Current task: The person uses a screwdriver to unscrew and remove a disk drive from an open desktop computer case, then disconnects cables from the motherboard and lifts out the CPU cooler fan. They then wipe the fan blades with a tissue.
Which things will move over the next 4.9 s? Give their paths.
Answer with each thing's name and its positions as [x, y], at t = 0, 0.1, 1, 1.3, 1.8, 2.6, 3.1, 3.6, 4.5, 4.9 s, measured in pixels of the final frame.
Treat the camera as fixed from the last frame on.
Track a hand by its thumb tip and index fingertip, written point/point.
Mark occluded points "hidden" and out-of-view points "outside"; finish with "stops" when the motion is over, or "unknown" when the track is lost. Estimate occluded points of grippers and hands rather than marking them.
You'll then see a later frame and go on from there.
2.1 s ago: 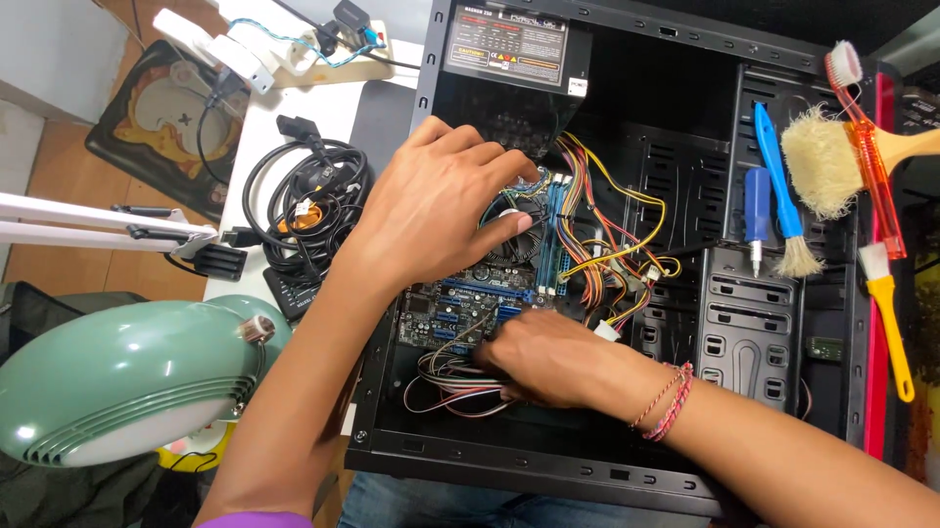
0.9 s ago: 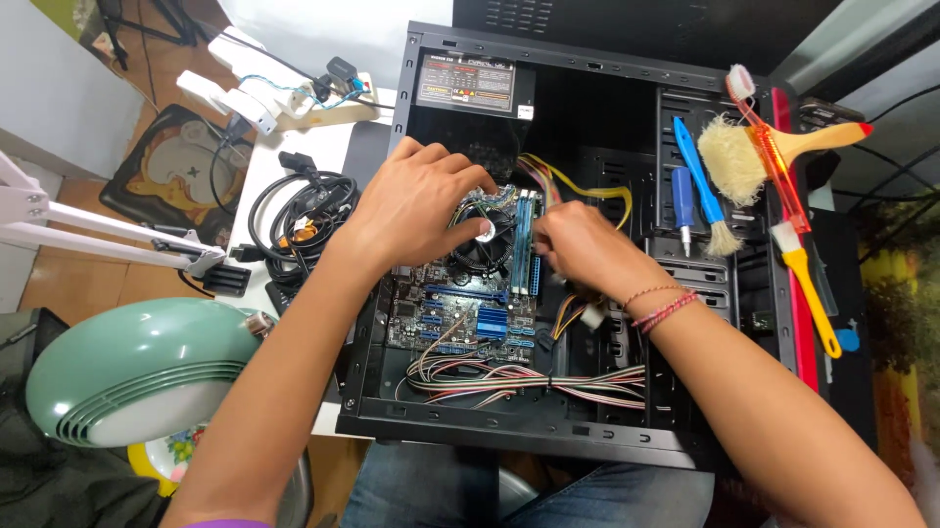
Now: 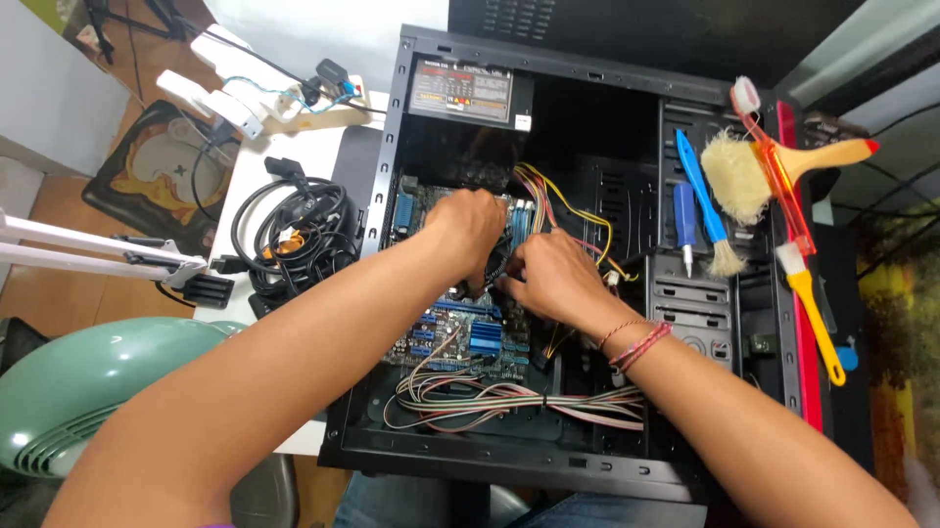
left hand: [475, 302]/[480, 212] [472, 302]/[479, 212] [466, 261]/[490, 207] [469, 258]/[493, 206] [468, 296]/[480, 215] stops
right hand: [504, 285]/[512, 275] [501, 285]/[511, 278] [507, 285]/[525, 277] [507, 287]/[525, 277] [521, 238]/[518, 212] [520, 223]/[518, 214] [523, 236]/[520, 214] [525, 235]/[523, 212] [524, 223]/[525, 201] [514, 203]/[514, 192]

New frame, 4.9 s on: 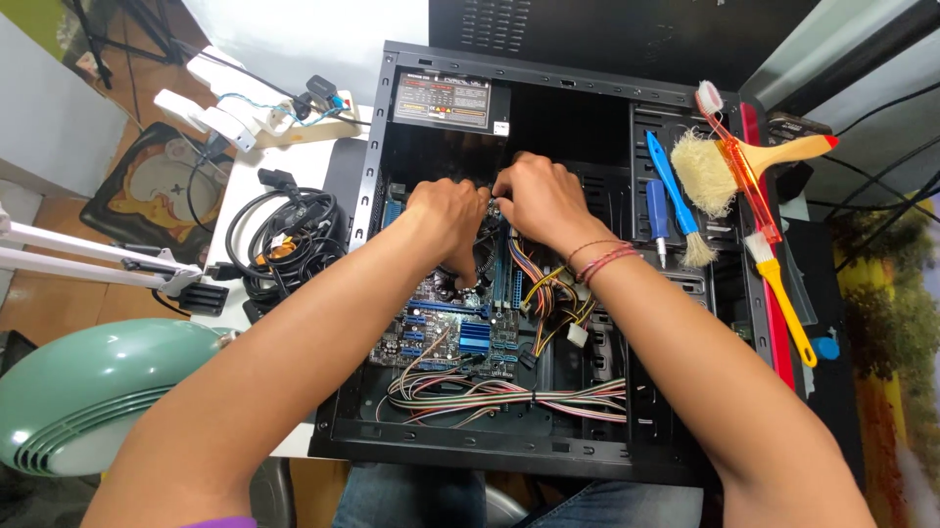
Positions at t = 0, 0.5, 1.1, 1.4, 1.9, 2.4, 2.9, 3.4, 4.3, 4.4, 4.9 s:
round CPU cooler fan with heatsink: [473, 246] [473, 248] [474, 248] [474, 248] [473, 249] [474, 248] [474, 249] [473, 249] [479, 262] [481, 263] [508, 285]
left hand: [462, 290]/[467, 205] [459, 291]/[463, 210] [457, 292]/[461, 213] [458, 292]/[459, 213] [456, 292]/[459, 214] [457, 292]/[455, 220] [457, 292]/[456, 221] [454, 292]/[457, 217] [474, 298]/[473, 225] [477, 298]/[468, 231] [515, 286]/[505, 281]
right hand: [501, 203]/[500, 193] [507, 201]/[498, 195] [504, 194]/[505, 200] [507, 195]/[505, 200] [504, 196]/[503, 198] [504, 193]/[505, 198] [501, 196]/[507, 208] [507, 200]/[509, 208] [519, 232]/[513, 216] [525, 238]/[511, 225] [555, 274]/[521, 251]

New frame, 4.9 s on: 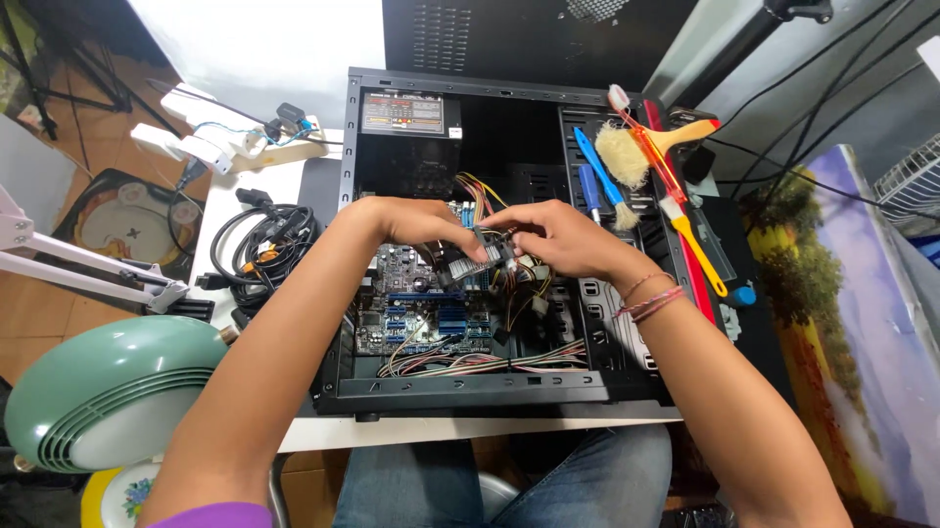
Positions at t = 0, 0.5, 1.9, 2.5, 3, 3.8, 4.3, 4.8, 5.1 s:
round CPU cooler fan with heatsink: [473, 258] [508, 261] [631, 284] [657, 285] stops
crumpled white tissue: hidden hidden hidden hidden hidden hidden [689, 237] [761, 292] [739, 317]
left hand: [478, 255]/[472, 261] [501, 222]/[510, 254] [582, 310]/[599, 252] [569, 269]/[597, 228] [678, 302]/[699, 285] [769, 222]/[767, 218] [767, 220]/[765, 213] [785, 246]/[785, 245] [781, 266]/[778, 260]
right hand: [511, 243]/[481, 228] [527, 340]/[522, 228] [613, 327]/[672, 248] [633, 331]/[716, 275] [768, 339]/[765, 338] [680, 248]/[687, 218] [679, 235]/[690, 216] [774, 302]/[781, 296] [715, 331]/[729, 319]

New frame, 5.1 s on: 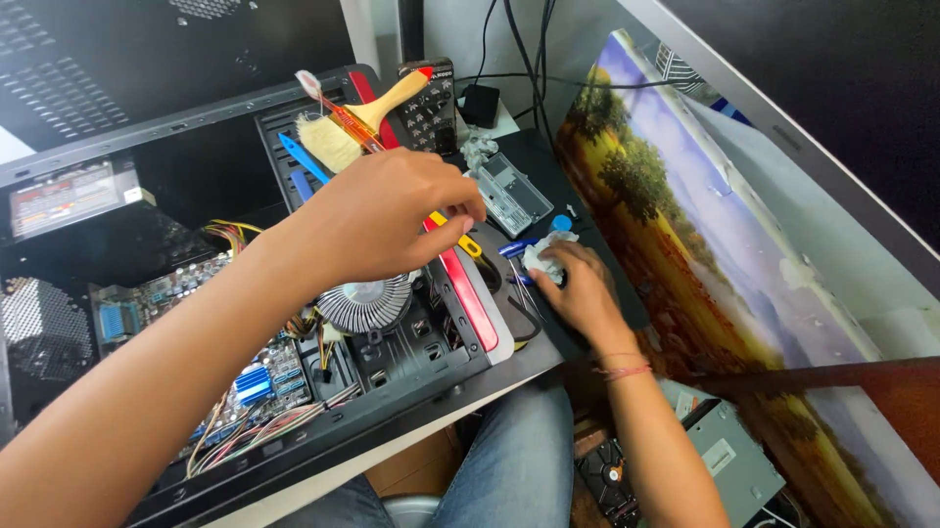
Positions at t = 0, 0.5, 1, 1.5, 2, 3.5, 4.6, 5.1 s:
crumpled white tissue: [548, 254] [555, 250] [489, 304] [424, 278] [386, 286] [358, 288] [375, 302] [409, 281]
left hand: [466, 226]/[468, 218] [408, 264]/[412, 252] [431, 321]/[453, 260] [392, 304]/[391, 286] [369, 312]/[368, 286] [339, 312]/[321, 278] [355, 340]/[333, 321] [370, 327]/[347, 306]
right hand: [533, 277]/[541, 259] [556, 253]/[568, 238] [513, 303]/[513, 258] [428, 277]/[444, 247] [411, 301]/[402, 267] [398, 290]/[378, 279] [400, 302]/[405, 283] [401, 305]/[418, 272]

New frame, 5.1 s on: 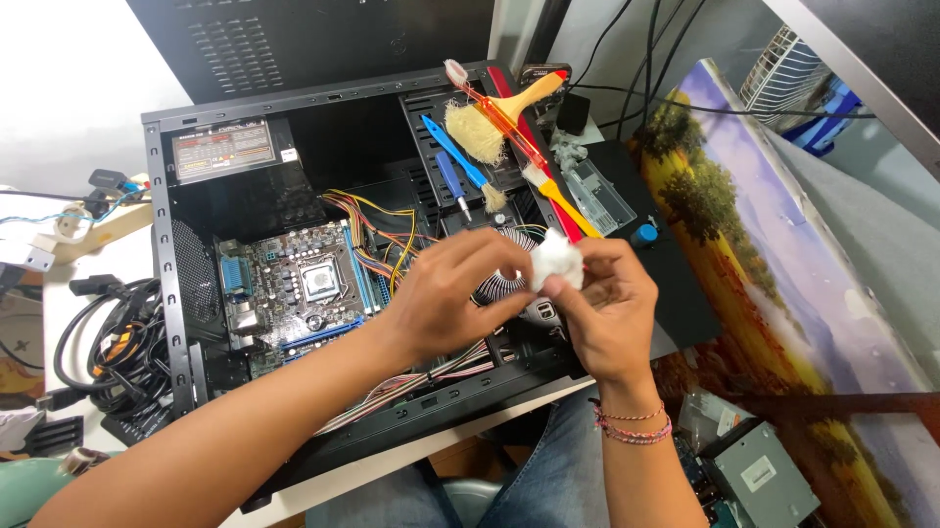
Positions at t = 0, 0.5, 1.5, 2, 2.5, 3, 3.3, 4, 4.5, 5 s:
crumpled white tissue: [555, 263] [548, 235] [519, 251] [518, 256] [513, 261] [512, 268] [511, 266] [511, 273] [515, 278] [558, 246]
left hand: [530, 298]/[518, 274] [499, 321]/[505, 215] [507, 324]/[514, 209] [510, 322]/[515, 207] [509, 319]/[511, 209] stops
right hand: [544, 284]/[564, 256] [551, 247]/[553, 220] [533, 264]/[519, 240] [527, 268]/[520, 248] [523, 272]/[513, 251] [524, 281]/[512, 258] [519, 284]/[511, 258] [523, 285]/[510, 267] [526, 286]/[518, 275] [575, 250]/[569, 232]

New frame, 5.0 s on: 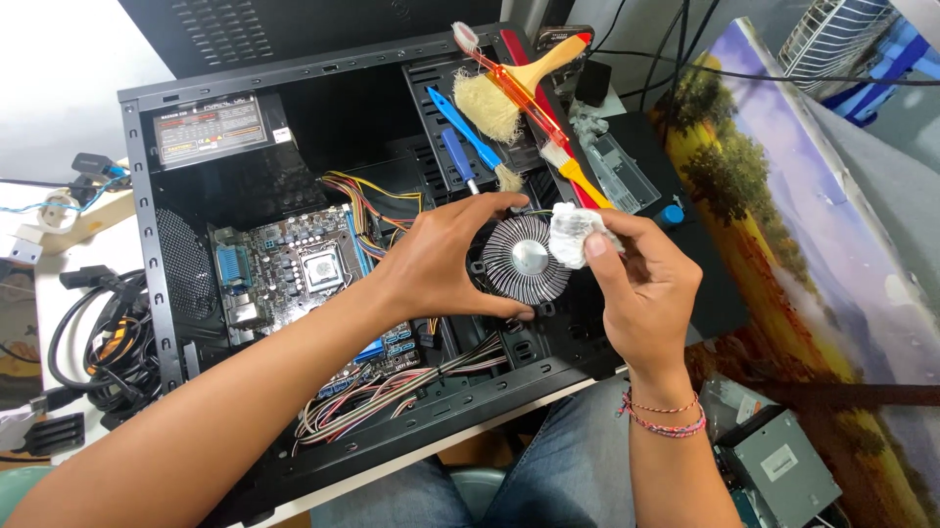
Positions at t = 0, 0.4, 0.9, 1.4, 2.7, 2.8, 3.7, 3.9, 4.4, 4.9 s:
crumpled white tissue: [576, 235] [567, 238] [558, 237] [543, 246] [546, 256] [567, 240] [515, 262] [518, 272] [535, 248] [539, 269]
left hand: [525, 321]/[523, 200] [527, 320]/[524, 202] [527, 319]/[525, 202] [532, 319]/[522, 183] stops
right hand: [595, 239]/[589, 219] [585, 243]/[588, 209] [555, 256]/[564, 223] [544, 258]/[560, 218] [533, 283]/[556, 216] [561, 253]/[599, 196] [530, 275]/[539, 220] [530, 279]/[544, 221] [544, 261]/[575, 201] [544, 274]/[565, 229]

